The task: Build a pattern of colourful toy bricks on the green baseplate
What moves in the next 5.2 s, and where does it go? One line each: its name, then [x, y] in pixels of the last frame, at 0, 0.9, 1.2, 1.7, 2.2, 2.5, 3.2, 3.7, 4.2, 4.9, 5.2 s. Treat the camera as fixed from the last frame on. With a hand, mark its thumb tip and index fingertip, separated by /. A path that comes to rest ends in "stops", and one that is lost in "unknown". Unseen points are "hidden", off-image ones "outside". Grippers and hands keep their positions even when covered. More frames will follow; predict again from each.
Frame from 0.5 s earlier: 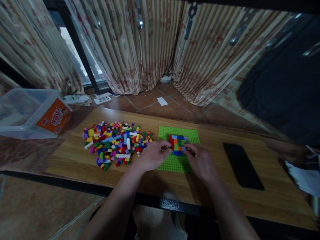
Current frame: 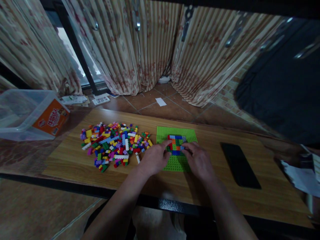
left hand: [170, 153]/[172, 143] [179, 155]/[175, 134] [178, 156]/[175, 135] [178, 157]/[176, 135] [178, 157]/[176, 136] [178, 157]/[176, 135] [177, 157]/[177, 134] [172, 146]/[172, 132] [171, 147]/[172, 135] [122, 146]/[118, 146] [120, 145]/[121, 146]
right hand: [184, 149]/[180, 148] [183, 148]/[179, 146] [184, 149]/[180, 148] [185, 148]/[183, 144] [183, 144]/[185, 140] [182, 144]/[184, 140] [195, 139]/[190, 142] [180, 144]/[184, 134] [171, 151]/[175, 138] [168, 150]/[174, 139] [167, 150]/[173, 138]

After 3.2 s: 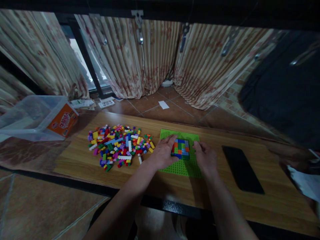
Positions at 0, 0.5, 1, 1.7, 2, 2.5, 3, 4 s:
small purple toy brick: hidden hidden hidden hidden [123, 143] [156, 144] [171, 150] [194, 149]
left hand: [178, 159]/[178, 136] [173, 148]/[173, 134] [172, 149]/[173, 137] [125, 147]/[122, 147] [123, 146]/[125, 147] [158, 149]/[158, 145] [174, 156]/[173, 151] [165, 143]/[162, 142]
right hand: [195, 141]/[192, 144] [181, 146]/[185, 137] [172, 153]/[176, 140] [169, 152]/[175, 141] [169, 151]/[174, 141] [167, 153]/[166, 145] [172, 154]/[172, 149] [192, 152]/[192, 148]

